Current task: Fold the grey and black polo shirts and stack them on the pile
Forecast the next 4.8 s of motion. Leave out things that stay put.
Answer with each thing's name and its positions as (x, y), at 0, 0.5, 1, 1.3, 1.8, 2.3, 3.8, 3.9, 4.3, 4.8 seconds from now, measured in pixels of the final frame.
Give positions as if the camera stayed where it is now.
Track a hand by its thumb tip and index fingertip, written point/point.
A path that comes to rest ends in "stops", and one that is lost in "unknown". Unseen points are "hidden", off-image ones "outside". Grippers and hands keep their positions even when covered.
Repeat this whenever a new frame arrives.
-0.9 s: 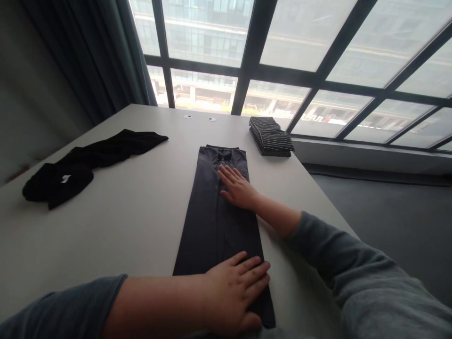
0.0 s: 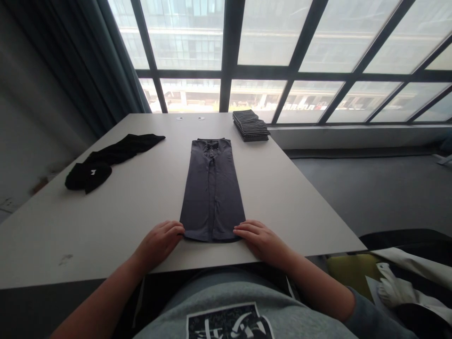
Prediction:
grey polo shirt: (213, 185) (212, 187) (215, 195) (215, 189) (214, 181) stops
left hand: (180, 234)/(184, 237) (174, 235)/(186, 232) (179, 246)/(187, 247) (184, 214)/(186, 212) (189, 191)/(190, 191) (188, 191)/(189, 187) (211, 210)/(216, 197) (211, 210)/(215, 197) (210, 210)/(216, 197) (205, 201)/(205, 189)
right hand: (245, 237)/(231, 233) (250, 232)/(234, 226) (250, 242)/(242, 241) (248, 211)/(242, 209) (237, 188)/(234, 187) (238, 188)/(233, 185) (244, 212)/(240, 213) (245, 210)/(240, 211) (244, 192)/(248, 195) (223, 209)/(217, 192)

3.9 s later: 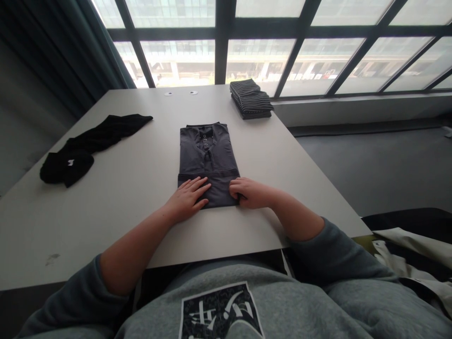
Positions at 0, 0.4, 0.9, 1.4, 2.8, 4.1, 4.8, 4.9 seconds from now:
grey polo shirt: (208, 166) (210, 166) (208, 168) (209, 168) (209, 168) (209, 166) (211, 178) (211, 177)
left hand: (207, 200)/(211, 185) (206, 200)/(212, 186) (200, 190)/(200, 176) (186, 183)/(180, 171) (182, 182)/(181, 168) (200, 177)/(198, 164) (191, 182)/(190, 171) (182, 171)/(181, 163)
right hand: (245, 199)/(238, 200) (244, 180)/(247, 183) (220, 197)/(213, 179) (234, 177)/(229, 169) (234, 182)/(230, 170) (215, 181)/(217, 165) (220, 191)/(219, 175) (226, 178)/(224, 166)

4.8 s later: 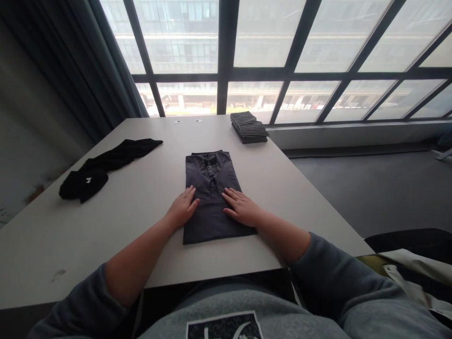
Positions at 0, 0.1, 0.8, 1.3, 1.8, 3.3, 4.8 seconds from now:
grey polo shirt: (215, 195) (214, 195) (216, 202) (216, 200) (216, 197) (217, 203) (220, 204)
left hand: (196, 199)/(195, 189) (188, 188)/(187, 181) (192, 158)/(188, 151) (193, 157)/(193, 153) (194, 153)/(192, 147) (191, 178)/(194, 175) (231, 180)/(233, 177)
right hand: (223, 208)/(222, 192) (229, 195)/(227, 184) (225, 158)/(223, 154) (225, 152)/(225, 148) (225, 149)/(227, 141) (237, 178)/(231, 177) (241, 180)/(241, 179)

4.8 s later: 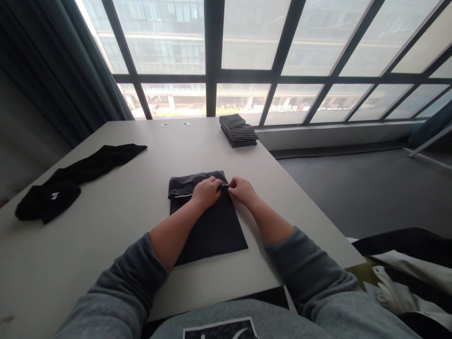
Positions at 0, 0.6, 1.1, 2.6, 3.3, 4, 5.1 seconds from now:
left hand: (220, 190)/(222, 186) (223, 197)/(227, 192) (193, 186)/(193, 177) (176, 172)/(178, 171) (189, 196)/(186, 183) (169, 199)/(171, 199) (169, 197)/(172, 196)
right hand: (231, 189)/(230, 188) (231, 193)/(229, 193) (224, 181)/(216, 175) (222, 169)/(218, 166) (208, 192)/(209, 177) (178, 203)/(172, 197) (185, 197)/(175, 195)

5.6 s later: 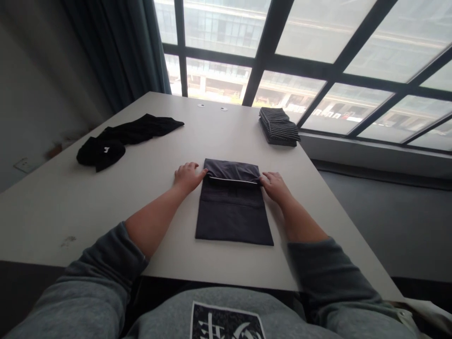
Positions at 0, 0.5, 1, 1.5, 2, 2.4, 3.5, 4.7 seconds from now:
grey polo shirt: (234, 201) (233, 201) (235, 201) (235, 201) (239, 183) (235, 175) stops
left hand: (205, 171)/(197, 167) (211, 195)/(214, 181) (198, 236)/(203, 232) (208, 226)/(213, 229) (208, 183)/(209, 182) (211, 155)/(210, 155) (223, 165)/(224, 163) (206, 189)/(212, 181)
right hand: (261, 179)/(262, 174) (254, 199)/(248, 185) (271, 246)/(263, 237) (268, 232)/(257, 229) (277, 187)/(272, 186) (265, 162)/(263, 163) (256, 162)/(250, 160) (260, 192)/(253, 181)

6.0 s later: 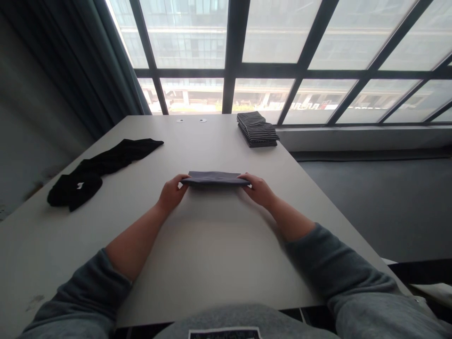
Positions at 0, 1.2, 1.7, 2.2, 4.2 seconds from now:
grey polo shirt: (215, 180) (214, 200) (213, 199) (212, 200) (223, 107)
left hand: (189, 182)/(191, 178) (196, 197)/(192, 185) (174, 193)/(173, 186) (173, 192)/(175, 187) (185, 201)/(189, 192)
right hand: (242, 185)/(235, 179) (226, 194)/(230, 180) (235, 190)/(238, 186) (233, 191)/(235, 184) (236, 98)/(224, 89)

